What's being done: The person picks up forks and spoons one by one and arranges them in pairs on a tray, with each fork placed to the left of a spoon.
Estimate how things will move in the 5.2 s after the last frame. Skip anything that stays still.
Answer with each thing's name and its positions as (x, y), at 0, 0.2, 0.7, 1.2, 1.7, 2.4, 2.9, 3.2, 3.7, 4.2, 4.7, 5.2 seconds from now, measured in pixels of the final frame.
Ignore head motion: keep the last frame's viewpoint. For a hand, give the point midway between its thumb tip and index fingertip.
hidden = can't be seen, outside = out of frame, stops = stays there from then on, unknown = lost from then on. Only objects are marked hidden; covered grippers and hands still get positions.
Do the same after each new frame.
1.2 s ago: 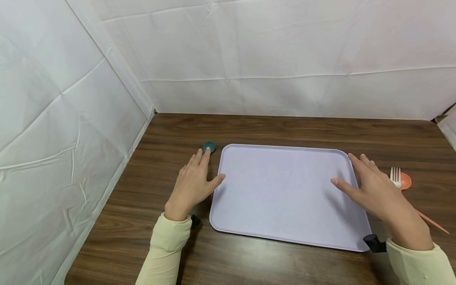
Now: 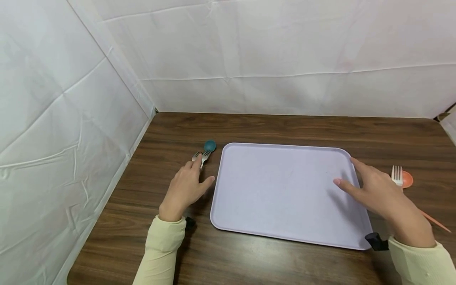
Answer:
fork with light green handle: (203, 162) (203, 162) (203, 162) (202, 169) (203, 173) (207, 179) (208, 179) (210, 179) (215, 178) (217, 178) (220, 179) (224, 181)
left hand: (210, 166) (210, 167) (209, 169) (205, 174) (202, 177) (208, 179) (210, 179) (212, 178) (216, 178) (218, 177) (221, 176) (226, 178)
right hand: (341, 167) (341, 168) (342, 170) (344, 173) (350, 189) (356, 185) stops

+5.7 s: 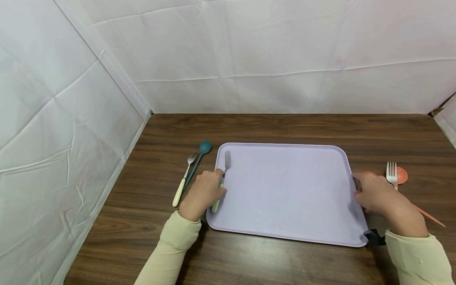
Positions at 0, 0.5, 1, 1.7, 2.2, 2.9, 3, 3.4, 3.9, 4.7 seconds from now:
teal spoon: (193, 170) (193, 170) (193, 170) (193, 170) (193, 170) (193, 170) (193, 170) (201, 162) (202, 168) (202, 170)
left hand: (225, 184) (226, 182) (225, 192) (219, 177) (214, 173) (207, 171) (206, 171) (204, 171) (202, 173) (202, 174)

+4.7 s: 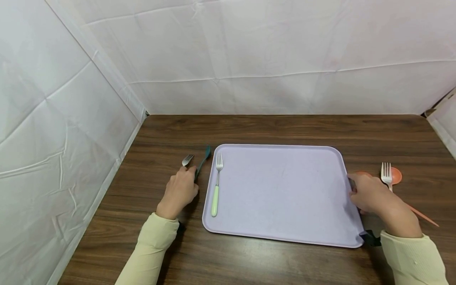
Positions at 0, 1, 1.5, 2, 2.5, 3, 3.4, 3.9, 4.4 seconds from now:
teal spoon: (197, 173) (195, 176) (200, 176) (204, 175) (209, 176) (212, 177) (215, 177) (219, 182) (224, 185)
left hand: (198, 175) (197, 181) (202, 179) (207, 178) (212, 180) (215, 182) (218, 180) (222, 182) (229, 185)

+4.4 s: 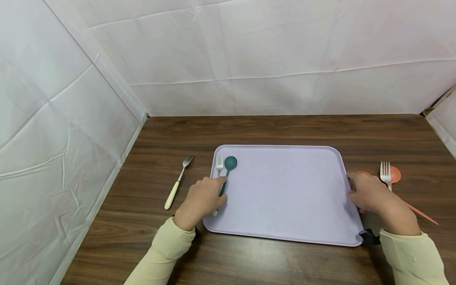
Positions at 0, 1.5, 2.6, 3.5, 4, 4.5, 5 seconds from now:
fork with cream handle: (177, 182) (177, 182) (177, 182) (177, 182) (177, 182) (177, 182) (184, 170)
left hand: (229, 185) (228, 181) (215, 179) (206, 178) (202, 178) (197, 179) (189, 181)

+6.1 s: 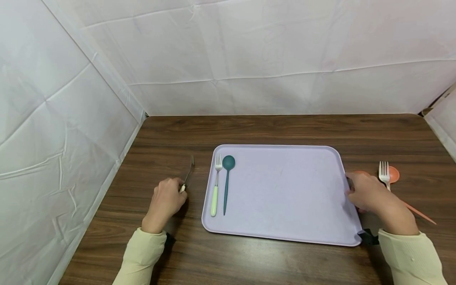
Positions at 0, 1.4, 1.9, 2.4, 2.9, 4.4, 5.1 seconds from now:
fork with cream handle: (183, 188) (199, 187) (205, 187) (209, 188) (213, 189) (230, 186) (238, 187)
left hand: (187, 186) (204, 186) (208, 187) (212, 188) (216, 188) (230, 186) (236, 186)

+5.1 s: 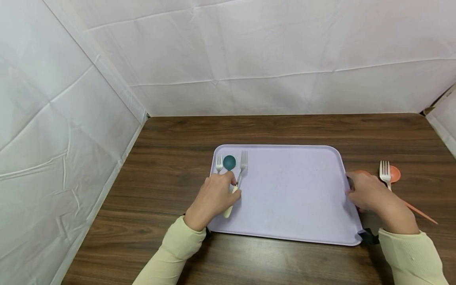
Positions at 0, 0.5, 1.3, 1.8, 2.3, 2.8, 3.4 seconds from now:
fork with cream handle: (237, 186) (241, 187) (252, 188) (257, 188) (262, 188) (266, 192) (267, 194)
left hand: (237, 186) (242, 186) (251, 189) (256, 188) (260, 188) (264, 192) (263, 199)

